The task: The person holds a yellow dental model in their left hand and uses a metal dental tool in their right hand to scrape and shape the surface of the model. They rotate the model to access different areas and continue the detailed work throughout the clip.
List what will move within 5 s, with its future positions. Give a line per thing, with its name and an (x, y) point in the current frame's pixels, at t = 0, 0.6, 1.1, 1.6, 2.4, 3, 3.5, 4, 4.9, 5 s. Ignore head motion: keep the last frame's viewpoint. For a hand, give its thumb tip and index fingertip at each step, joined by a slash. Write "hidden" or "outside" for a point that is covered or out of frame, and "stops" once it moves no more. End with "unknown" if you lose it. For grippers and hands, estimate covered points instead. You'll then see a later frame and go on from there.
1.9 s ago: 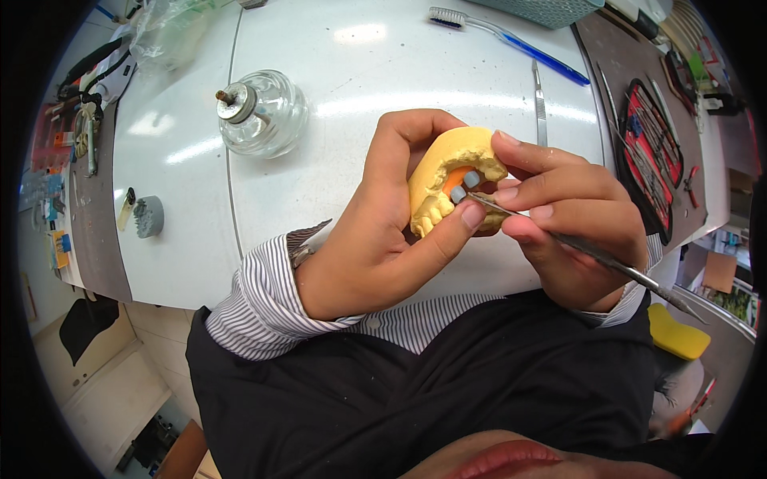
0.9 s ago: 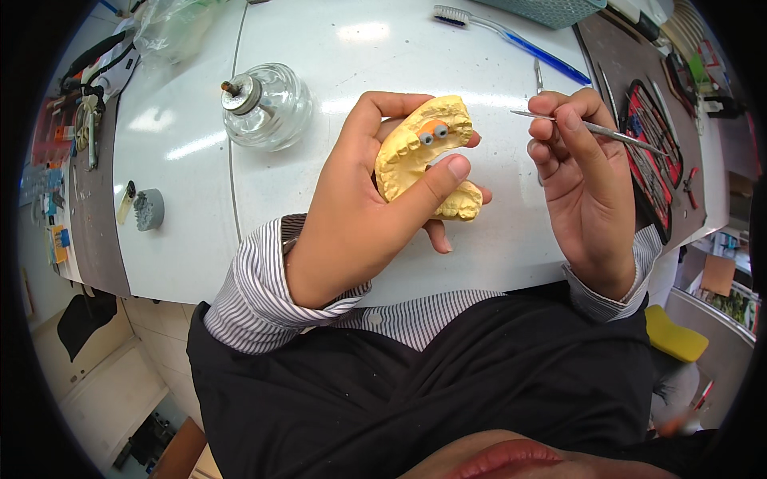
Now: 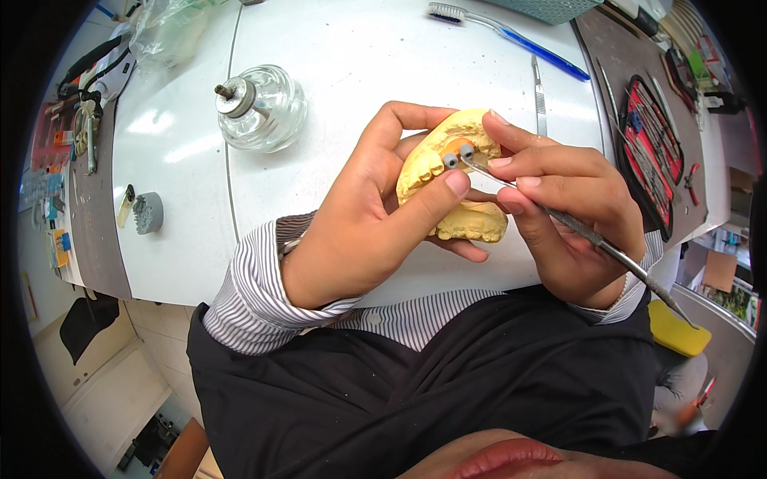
yellow dental model: (451, 165) (432, 152) (433, 154) (434, 155) (435, 155) (437, 156) (436, 155) (441, 169) (469, 199) (468, 198)
double-ended metal wax carver: (585, 232) (570, 240) (565, 246) (564, 248) (562, 251) (566, 252) (648, 158) (588, 275) (637, 134) (641, 142)
left hand: (463, 170)/(453, 115) (447, 169)/(430, 97) (443, 173)/(425, 97) (440, 175)/(423, 95) (446, 182)/(426, 99) (448, 179)/(425, 96) (463, 181)/(437, 101) (487, 227)/(459, 121) (500, 237)/(490, 131) (499, 238)/(492, 130)
right hand: (510, 203)/(527, 183) (500, 205)/(511, 193) (493, 211)/(506, 199) (491, 211)/(504, 203) (489, 215)/(502, 203) (490, 213)/(505, 201) (643, 141)/(624, 126) (565, 276)/(575, 215) (634, 148)/(620, 120) (643, 159)/(630, 134)

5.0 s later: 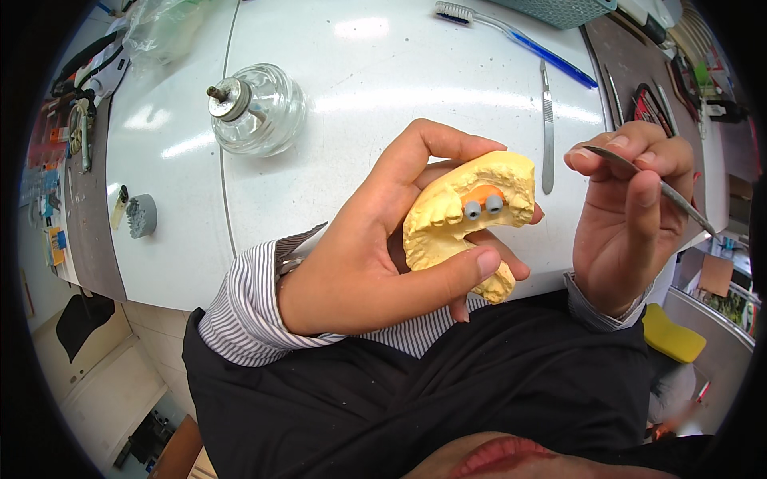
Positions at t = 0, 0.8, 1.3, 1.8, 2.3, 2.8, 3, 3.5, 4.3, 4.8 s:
yellow dental model: (465, 216) (425, 143) (402, 121) (383, 104) (377, 104) (386, 112) (387, 115) (392, 109) (397, 121) (389, 127)
double-ended metal wax carver: (654, 181) (504, 124) stops
blue and clear toothbrush: hidden (508, 32) (530, 102) (539, 109) (536, 107) (531, 114) (511, 120) (508, 131) (488, 116) (512, 78)
left hand: (495, 260)/(493, 143) (385, 87)/(450, 75) (367, 60)/(433, 41) (351, 57)/(407, 32) (332, 58)/(400, 31) (342, 63)/(408, 37) (345, 67)/(409, 40) (339, 60)/(411, 38) (325, 58)/(414, 56) (304, 71)/(407, 71)
right hand: (649, 184)/(639, 156) (562, 60)/(559, 45) (578, 112)/(580, 76) (572, 118)/(580, 83) (575, 126)/(585, 91) (568, 128)/(578, 90) (562, 128)/(569, 92) (554, 132)/(556, 94) (561, 120)/(572, 79) (558, 121)/(564, 86)

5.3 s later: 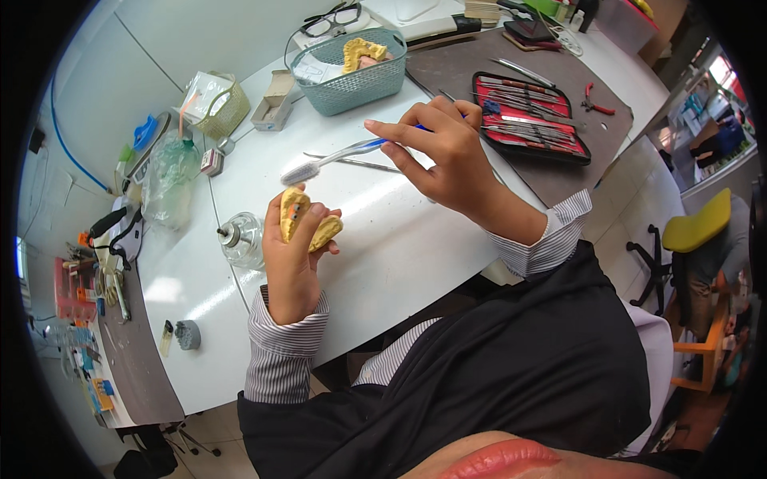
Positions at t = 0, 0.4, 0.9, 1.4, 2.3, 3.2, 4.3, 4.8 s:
yellow dental model: (304, 220) (299, 216) (306, 205) (332, 197) (337, 197) (337, 204) (306, 208) (315, 210)
blue and clear toothbrush: (357, 147) (355, 182) (347, 176) (335, 187) (336, 242) (365, 161) (391, 121) (369, 151)
left hand: (317, 204)/(303, 187) (346, 215)/(297, 185) (346, 208)/(299, 181) (353, 213)/(326, 187) (364, 217)/(335, 201) (369, 223)/(342, 195) (356, 218)/(314, 179) (354, 221)/(322, 172)
right hand: (383, 167)/(361, 147) (399, 166)/(375, 151) (398, 170)/(370, 153) (390, 181)/(358, 168) (381, 195)/(350, 184) (411, 145)/(389, 133) (416, 134)/(405, 119) (406, 148)/(396, 129)

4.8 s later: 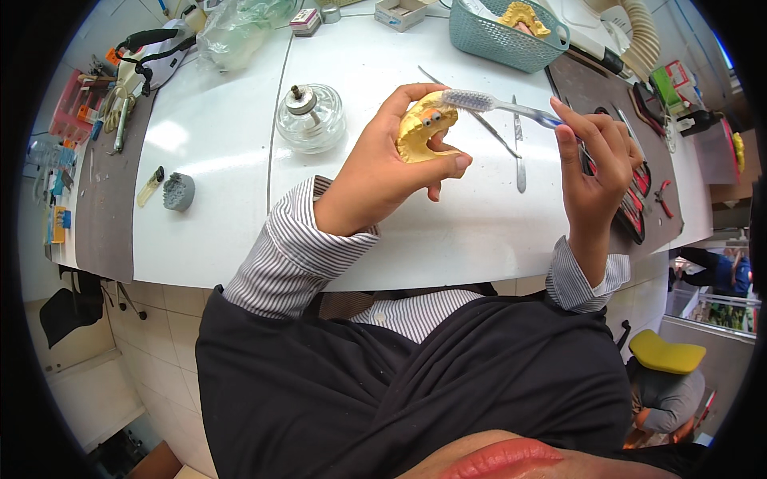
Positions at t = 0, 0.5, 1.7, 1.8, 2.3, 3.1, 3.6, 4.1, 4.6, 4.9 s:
yellow dental model: (424, 127) (439, 136) (439, 147) (441, 148) (444, 145) (442, 151) (449, 165) (446, 167) (441, 169) (440, 171)
double-ended metal wax carver: (475, 115) (475, 115) (475, 115) (475, 115) (468, 110) (552, 106) (540, 125) (550, 135) stops
blue and clear toothbrush: (523, 111) (500, 134) (539, 98) (535, 99) (534, 93) stops
left hand: (467, 164)/(448, 96) (433, 151)/(445, 89) (424, 104)/(455, 107) (427, 108)/(455, 115) (446, 120)/(458, 124) (458, 160)/(451, 134) (464, 180)/(465, 145) (460, 181)/(461, 151) (458, 185)/(458, 156) (457, 187)/(457, 157)
right hand: (545, 131)/(548, 109) (540, 140)/(544, 112) (570, 127)/(570, 114) (572, 115)/(570, 103) (491, 123)/(493, 121) (522, 120)/(529, 109) (508, 149)/(513, 136) (501, 161)/(504, 147) (493, 168)/(492, 151) (489, 171)/(488, 154)

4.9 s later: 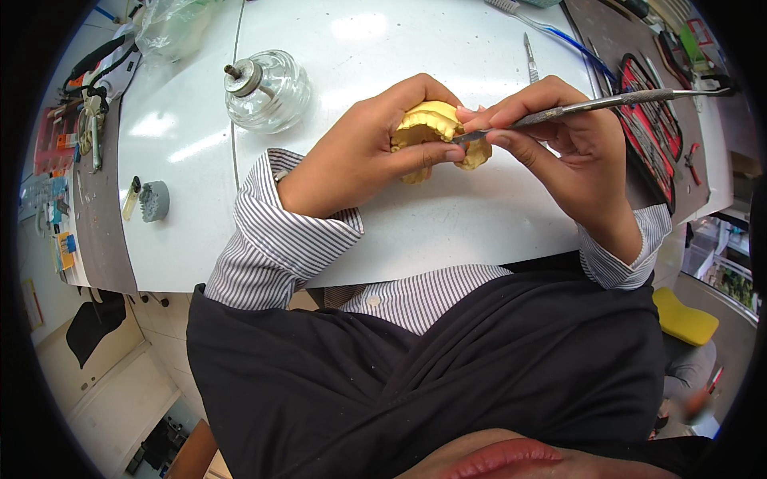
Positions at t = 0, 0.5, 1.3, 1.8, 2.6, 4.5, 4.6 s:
double-ended metal wax carver: (593, 104) (587, 101) (597, 102) (600, 104) (591, 101) (602, 119) (600, 116)

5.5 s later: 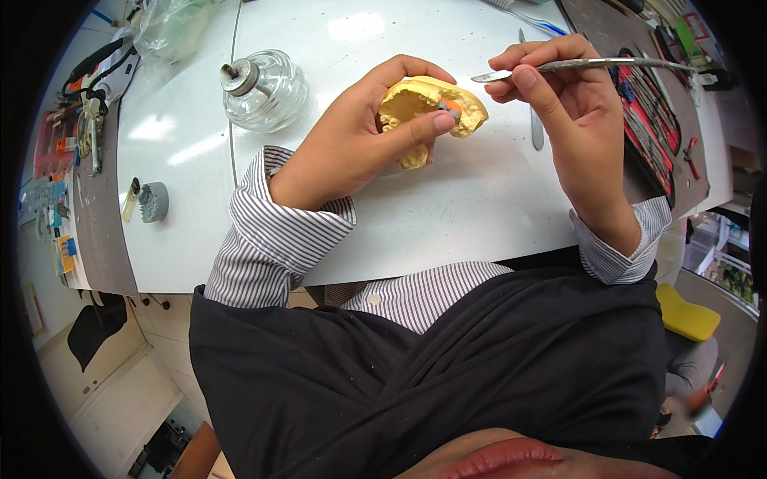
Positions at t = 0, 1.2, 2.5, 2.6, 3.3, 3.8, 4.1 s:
double-ended metal wax carver: (587, 63) (578, 77) (596, 142) (594, 152) (584, 165) (595, 140) (591, 164)
left hand: (458, 120)/(452, 86) (454, 129)/(452, 97) (467, 129)/(454, 61) (465, 129)/(458, 62) (462, 121)/(454, 79) (462, 124)/(447, 86) (463, 127)/(438, 85)
right hand: (526, 78)/(525, 63) (486, 108)/(490, 87) (522, 124)/(535, 104) (519, 129)/(530, 108) (503, 135)/(512, 115) (512, 132)/(526, 111) (507, 142)/(523, 123)

